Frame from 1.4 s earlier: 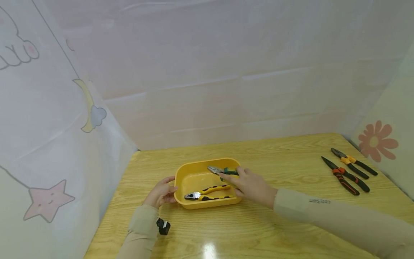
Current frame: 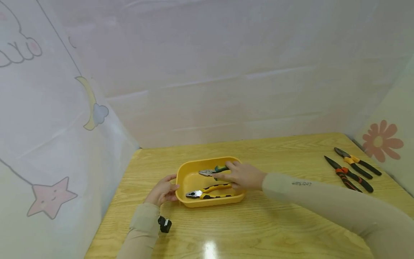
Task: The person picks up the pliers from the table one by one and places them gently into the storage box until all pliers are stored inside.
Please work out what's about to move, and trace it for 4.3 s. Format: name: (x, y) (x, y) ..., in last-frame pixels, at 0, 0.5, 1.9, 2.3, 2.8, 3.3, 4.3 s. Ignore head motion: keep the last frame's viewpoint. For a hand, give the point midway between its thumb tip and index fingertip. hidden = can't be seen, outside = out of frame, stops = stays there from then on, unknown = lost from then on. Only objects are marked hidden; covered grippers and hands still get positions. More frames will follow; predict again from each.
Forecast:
green and yellow pliers: (218, 173) (216, 174) (208, 176) (206, 174) (207, 176) (208, 178) (210, 178)
right hand: (226, 179) (224, 181) (213, 182) (209, 183) (211, 183) (213, 181) (234, 180)

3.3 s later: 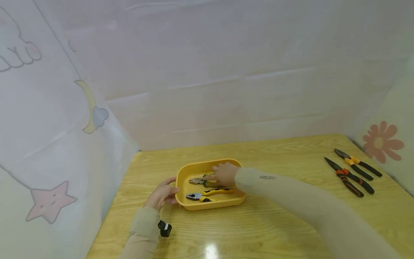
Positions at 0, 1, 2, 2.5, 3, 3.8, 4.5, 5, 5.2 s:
right hand: (213, 184) (234, 182) (253, 183) (262, 183) (271, 183) (283, 184) (296, 185) (306, 186) (310, 185)

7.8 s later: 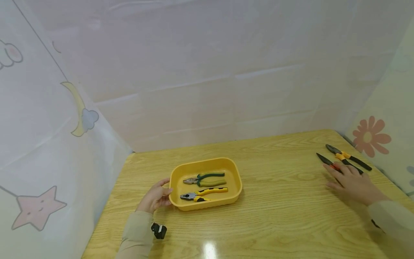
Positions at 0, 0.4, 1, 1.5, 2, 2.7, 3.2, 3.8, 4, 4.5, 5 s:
black and orange needle-nose pliers: (333, 166) (333, 166) (337, 167) (338, 169) (338, 170) (328, 162) (317, 160) (301, 162) (298, 163) (289, 161) (280, 164)
right hand: (329, 173) (331, 173) (332, 171) (335, 171) (336, 172) (327, 169) (319, 167) (308, 167) (305, 167) (295, 164) (293, 165)

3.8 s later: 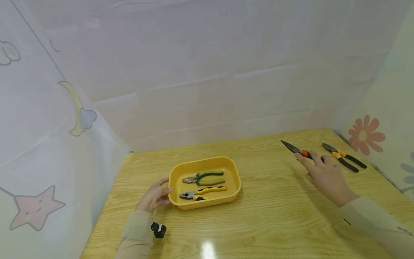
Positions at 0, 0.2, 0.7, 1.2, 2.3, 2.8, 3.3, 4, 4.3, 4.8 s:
black and orange needle-nose pliers: (306, 156) (303, 156) (295, 155) (290, 157) (268, 161) (260, 161) (249, 163) (234, 169) (228, 171) (221, 172)
right hand: (306, 165) (303, 165) (293, 162) (291, 164) (270, 167) (262, 170) (253, 171) (237, 178) (231, 181) (225, 181)

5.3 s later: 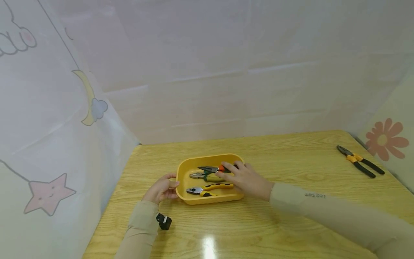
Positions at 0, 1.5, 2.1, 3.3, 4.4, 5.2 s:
black and orange needle-nose pliers: (224, 170) (211, 178) (210, 179) (210, 182) stops
right hand: (228, 180) (215, 187) (213, 186) (214, 185) (230, 179) (242, 181)

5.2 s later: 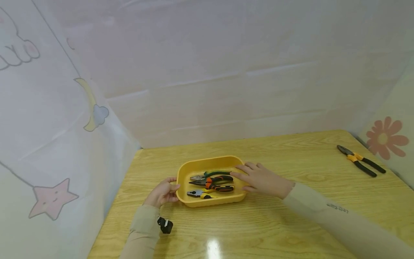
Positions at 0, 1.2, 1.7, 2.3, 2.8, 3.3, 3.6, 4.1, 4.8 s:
right hand: (241, 182) (259, 181) (264, 180) (272, 178) (279, 178) (285, 178) (288, 178) (292, 178) (300, 179)

